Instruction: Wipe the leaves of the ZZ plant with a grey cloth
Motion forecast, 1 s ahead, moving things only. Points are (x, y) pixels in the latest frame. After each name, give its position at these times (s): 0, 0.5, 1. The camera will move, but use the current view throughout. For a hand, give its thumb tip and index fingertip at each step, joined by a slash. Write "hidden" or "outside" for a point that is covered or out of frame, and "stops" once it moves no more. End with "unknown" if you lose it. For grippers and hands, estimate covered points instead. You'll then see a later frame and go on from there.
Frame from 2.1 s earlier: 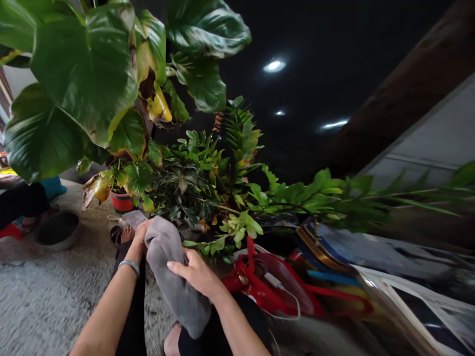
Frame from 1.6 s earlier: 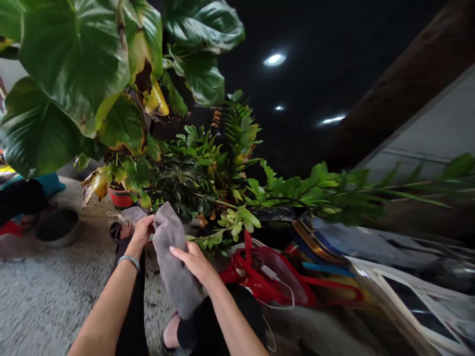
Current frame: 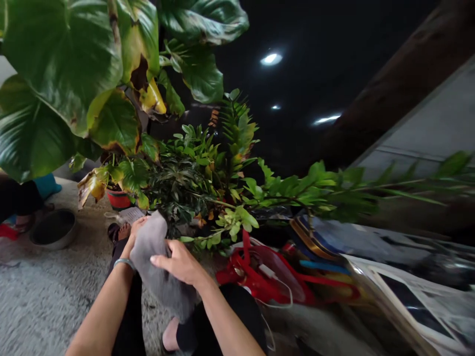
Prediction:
grey cloth: (160, 265) (163, 257) (166, 247)
right hand: (153, 254)/(153, 251) (159, 242)/(155, 242) (164, 233)/(162, 235)

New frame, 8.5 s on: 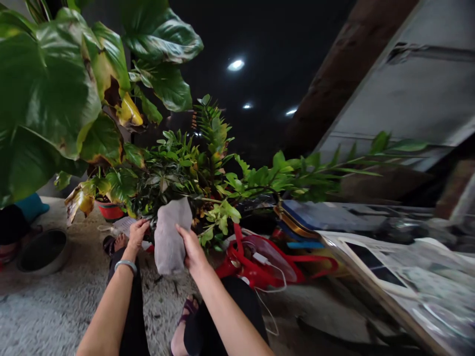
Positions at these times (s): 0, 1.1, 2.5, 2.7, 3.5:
grey cloth: (172, 235) (171, 250) (172, 181) (170, 242) (159, 183)
left hand: (151, 222)/(150, 224) (154, 244)/(161, 242) (175, 184)/(161, 180) (177, 233)/(168, 227) (160, 183)/(149, 174)
right hand: (174, 224)/(172, 224) (174, 243)/(175, 236) unknown

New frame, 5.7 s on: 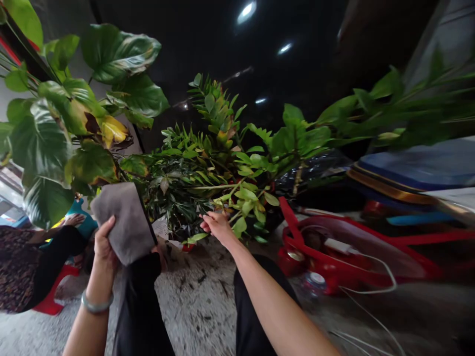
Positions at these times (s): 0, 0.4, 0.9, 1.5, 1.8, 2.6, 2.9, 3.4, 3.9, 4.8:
grey cloth: (125, 222) (159, 257) (158, 243) (177, 258) (156, 219) (178, 239) (158, 186) (165, 209) (175, 234) (185, 221)
left hand: (116, 216)/(118, 210) (157, 251)/(154, 244) (157, 232)/(157, 232) (177, 245)/(174, 240) (151, 218)/(148, 210) (182, 223)/(181, 217) (152, 183)/(155, 182) (156, 200)/(159, 196) (169, 224)/(172, 215) (185, 212)/(186, 211)
right hand: (202, 216)/(199, 221) (205, 216)/(201, 220) (204, 217)/(201, 222) (201, 214)/(199, 217) (200, 210)/(194, 208) (200, 216)/(200, 216) (202, 216)/(200, 216) (204, 216)/(203, 217) stops

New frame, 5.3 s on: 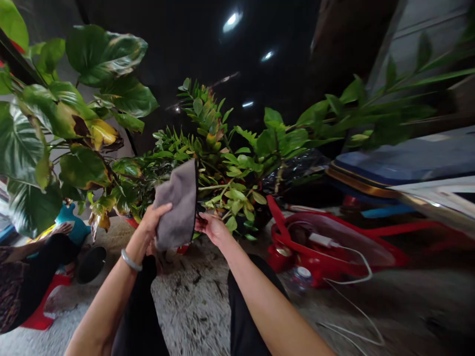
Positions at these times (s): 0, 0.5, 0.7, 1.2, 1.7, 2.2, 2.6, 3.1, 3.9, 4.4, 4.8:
grey cloth: (177, 206) (161, 187) (168, 249) (166, 231) (153, 203) (127, 205) (135, 240) (148, 268) (129, 211) (143, 219) (169, 250)
left hand: (172, 208)/(171, 204) (156, 196)/(156, 191) (172, 240)/(173, 236) (165, 225)/(165, 220) (150, 209)/(147, 205) (121, 205)/(124, 204) (129, 232)/(129, 228) (144, 258)/(144, 256) (120, 210)/(122, 205) (134, 217)/(136, 209) (172, 242)/(174, 234)

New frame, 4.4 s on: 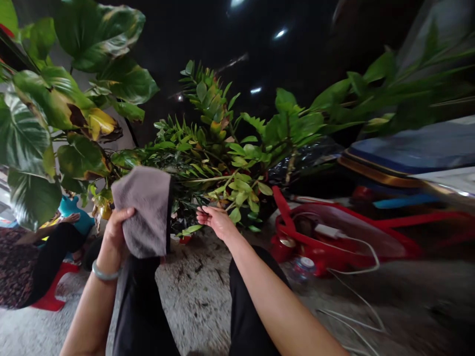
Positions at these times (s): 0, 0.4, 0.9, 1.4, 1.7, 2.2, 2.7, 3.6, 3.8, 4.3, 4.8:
grey cloth: (144, 211) (171, 241) (175, 226) (179, 201) (169, 225) (171, 235) (176, 238) (151, 194) (172, 227) (136, 196) (125, 200)
left hand: (135, 209)/(137, 201) (173, 233)/(176, 225) (179, 216)/(179, 212) (178, 196)/(178, 193) (161, 214)/(163, 207) (173, 223)/(176, 219) (181, 232)/(182, 228) (146, 195)/(147, 188) (177, 229)/(174, 223) (133, 199)/(131, 199) (122, 196)/(116, 196)

